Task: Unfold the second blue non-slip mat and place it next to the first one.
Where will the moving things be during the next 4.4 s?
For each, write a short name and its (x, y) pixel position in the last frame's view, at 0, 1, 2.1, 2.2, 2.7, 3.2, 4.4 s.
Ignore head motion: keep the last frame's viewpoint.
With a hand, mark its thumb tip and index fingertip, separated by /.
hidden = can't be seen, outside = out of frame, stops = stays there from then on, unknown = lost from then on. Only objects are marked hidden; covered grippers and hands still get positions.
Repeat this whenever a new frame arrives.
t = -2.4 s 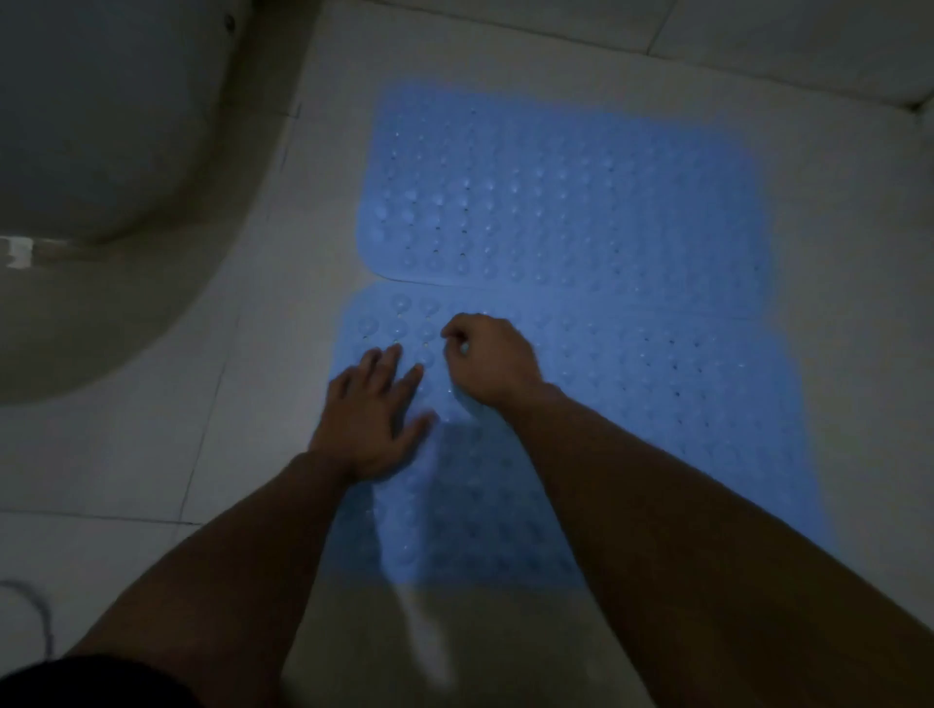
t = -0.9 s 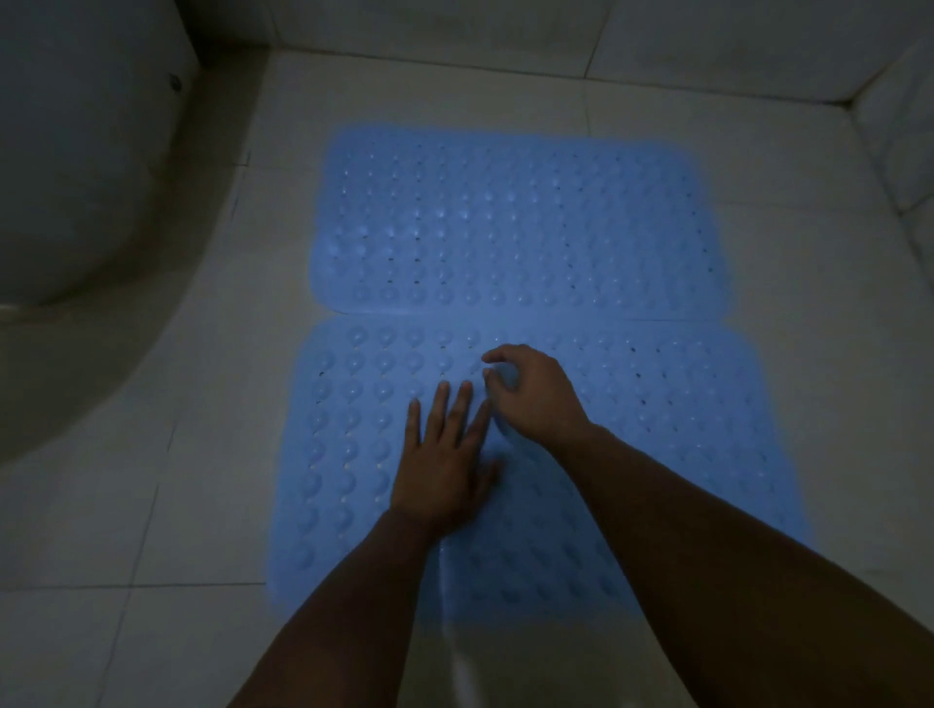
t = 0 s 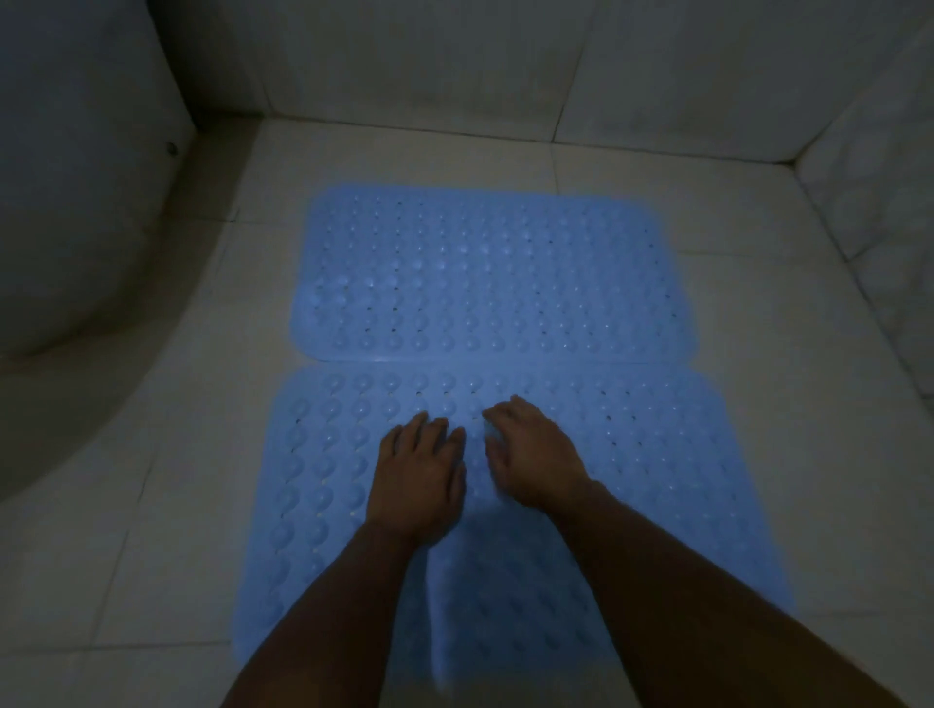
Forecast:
left hand: (459, 470)/(453, 440) (440, 436)/(435, 408) (555, 465)/(539, 465) (548, 455)/(533, 457) (516, 442)/(518, 412) (552, 419)/(547, 392) (619, 461)/(618, 426)
right hand: (491, 439)/(490, 416) (477, 453)/(484, 436) (585, 382)/(583, 399) (586, 408)/(583, 413) (552, 484)/(574, 436) (615, 390)/(608, 391) (621, 492)/(647, 447)

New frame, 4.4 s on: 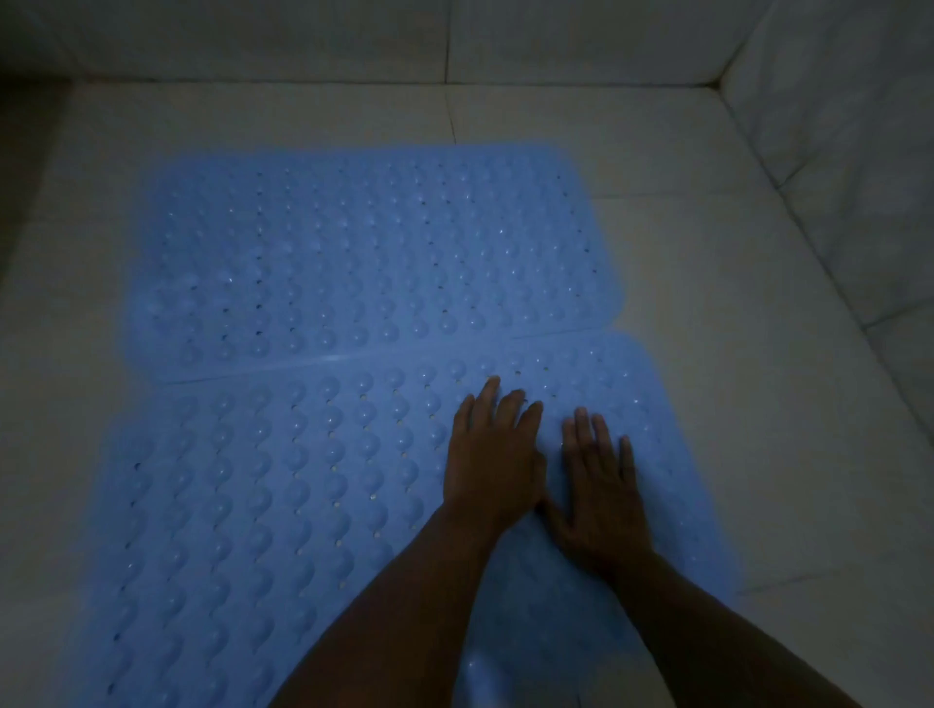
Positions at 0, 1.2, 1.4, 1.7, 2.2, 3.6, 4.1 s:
left hand: (532, 455)/(532, 413) (533, 456)/(534, 413) (539, 463)/(541, 420) (538, 481)/(545, 434) (531, 495)/(535, 449) (623, 578)/(596, 501) (654, 612)/(612, 516)
right hand: (540, 488)/(569, 430) (578, 480)/(618, 416) (583, 483)/(615, 415) (617, 463)/(638, 417) (592, 517)/(633, 452) (623, 449)/(614, 428) (614, 440)/(611, 431)

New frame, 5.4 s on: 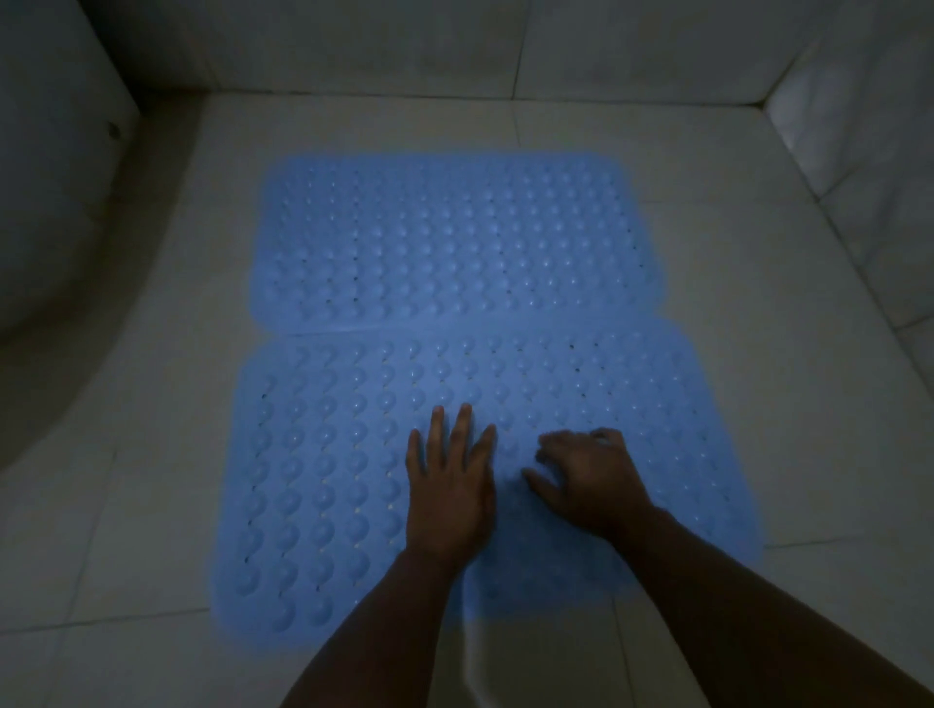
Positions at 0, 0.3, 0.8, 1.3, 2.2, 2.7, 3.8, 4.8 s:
left hand: (483, 479)/(486, 434) (539, 525)/(522, 461) (557, 550)/(524, 456) (405, 486)/(396, 453) (423, 501)/(417, 456) (473, 541)/(451, 472) (316, 517)/(306, 471) (395, 529)/(373, 468)
right hand: (527, 474)/(543, 460) (544, 426)/(543, 414) (533, 414)/(531, 401) (443, 489)/(463, 446) (454, 452)/(463, 441) (476, 440)/(474, 423) (340, 549)/(372, 475) (416, 445)/(409, 436)

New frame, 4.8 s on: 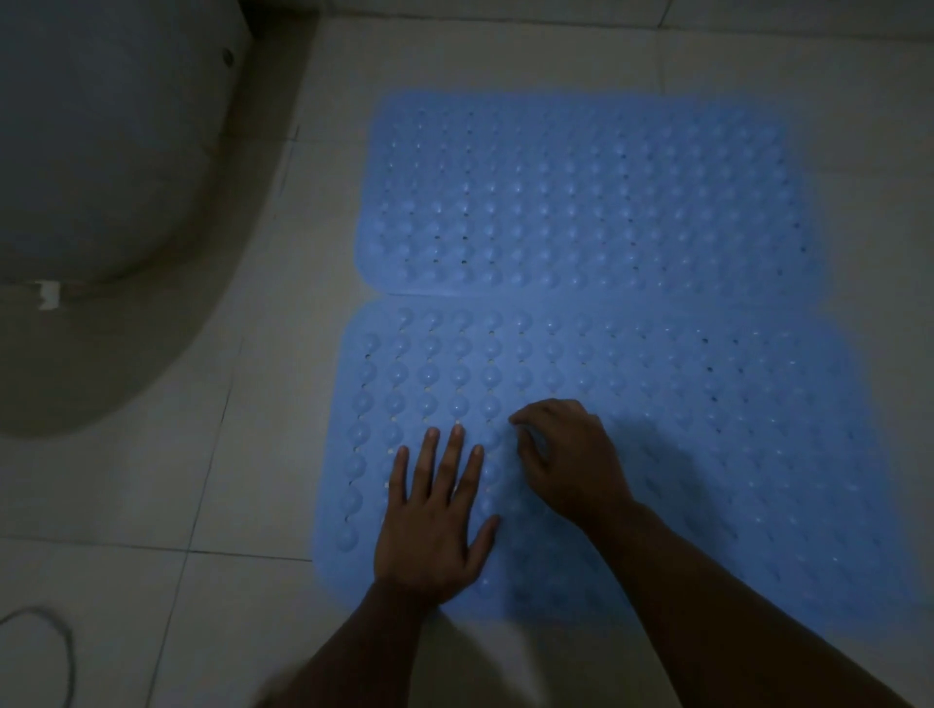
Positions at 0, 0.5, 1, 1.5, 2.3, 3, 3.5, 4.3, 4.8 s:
left hand: (493, 515)/(474, 448) (458, 488)/(449, 443) (350, 457)/(339, 412) (346, 450)/(337, 407) (429, 490)/(401, 425) (448, 438)/(431, 413) (497, 423)/(491, 403) unknown
right hand: (526, 433)/(516, 422) (477, 436)/(475, 422) (367, 524)/(416, 444) (380, 499)/(410, 444) (463, 437)/(455, 407) (531, 393)/(546, 371) (542, 406)/(559, 391) unknown

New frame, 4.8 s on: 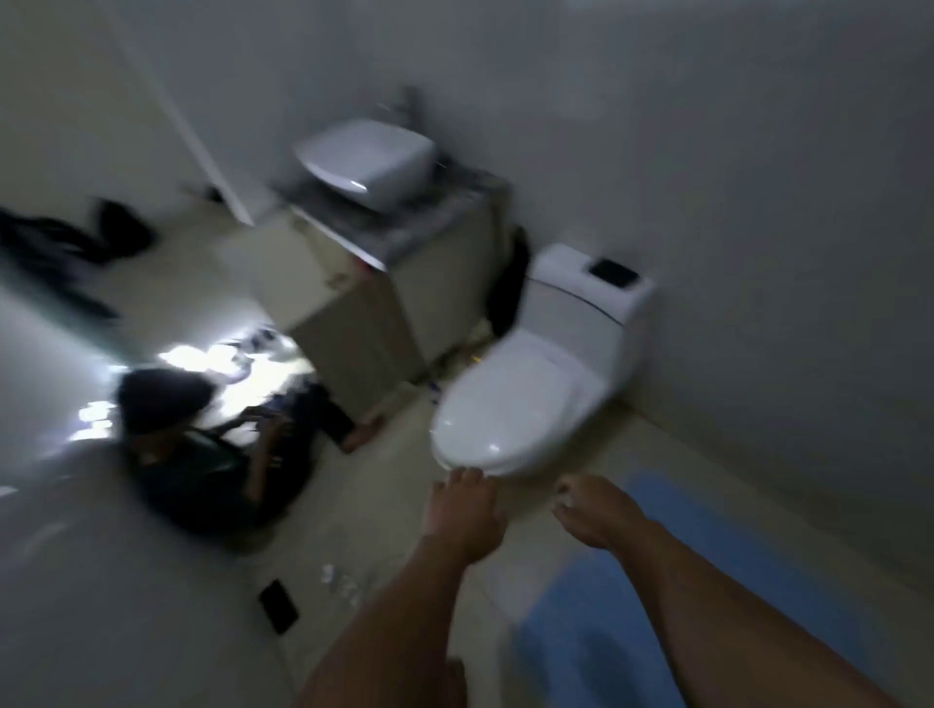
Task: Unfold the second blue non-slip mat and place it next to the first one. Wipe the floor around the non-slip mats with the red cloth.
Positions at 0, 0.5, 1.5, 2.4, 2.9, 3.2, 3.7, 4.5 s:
red cloth with black trim: hidden hidden hidden (672, 444) (660, 444) (640, 427) (623, 408) (570, 344)
left hand: (503, 506)/(494, 477) outside unknown
right hand: (551, 505)/(558, 495) outside unknown

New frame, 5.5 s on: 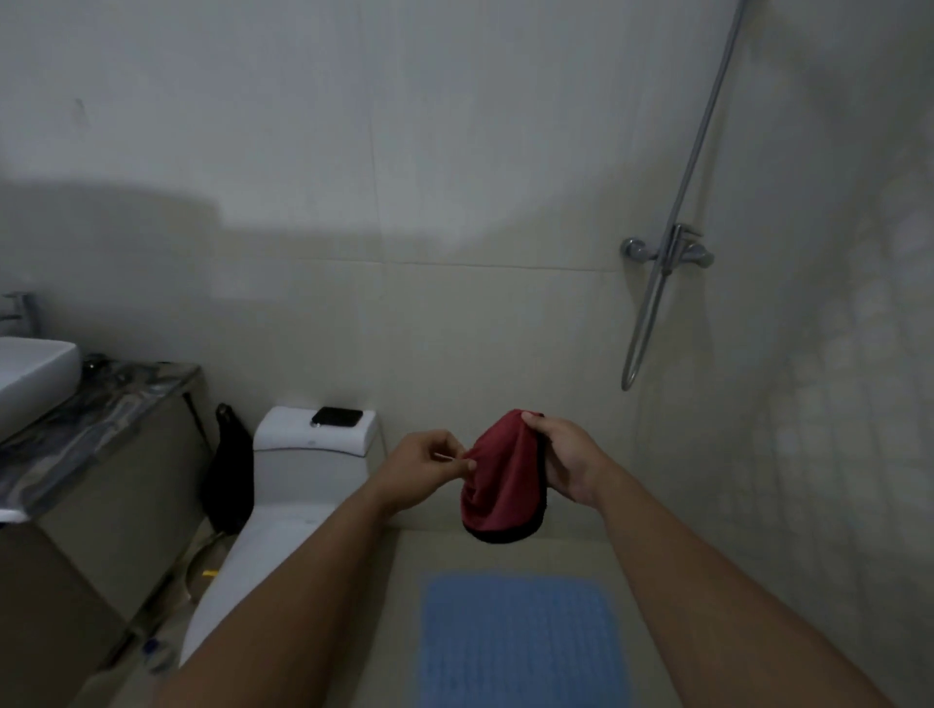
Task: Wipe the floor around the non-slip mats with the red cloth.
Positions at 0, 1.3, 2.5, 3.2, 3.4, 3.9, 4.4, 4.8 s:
red cloth with black trim: (505, 476) (430, 700) outside (394, 650) (403, 614) (421, 572) (476, 566) (450, 572)
left hand: (472, 466)/(461, 468) outside outside outside/(405, 707) (432, 670)/(414, 655) (433, 649)/(413, 639) stops
right hand: (520, 420)/(508, 431) (428, 686)/(423, 691) outside (391, 668)/(384, 646) (399, 630)/(394, 609) (417, 586)/(413, 568) (474, 573)/(470, 562) (446, 578)/(444, 575)

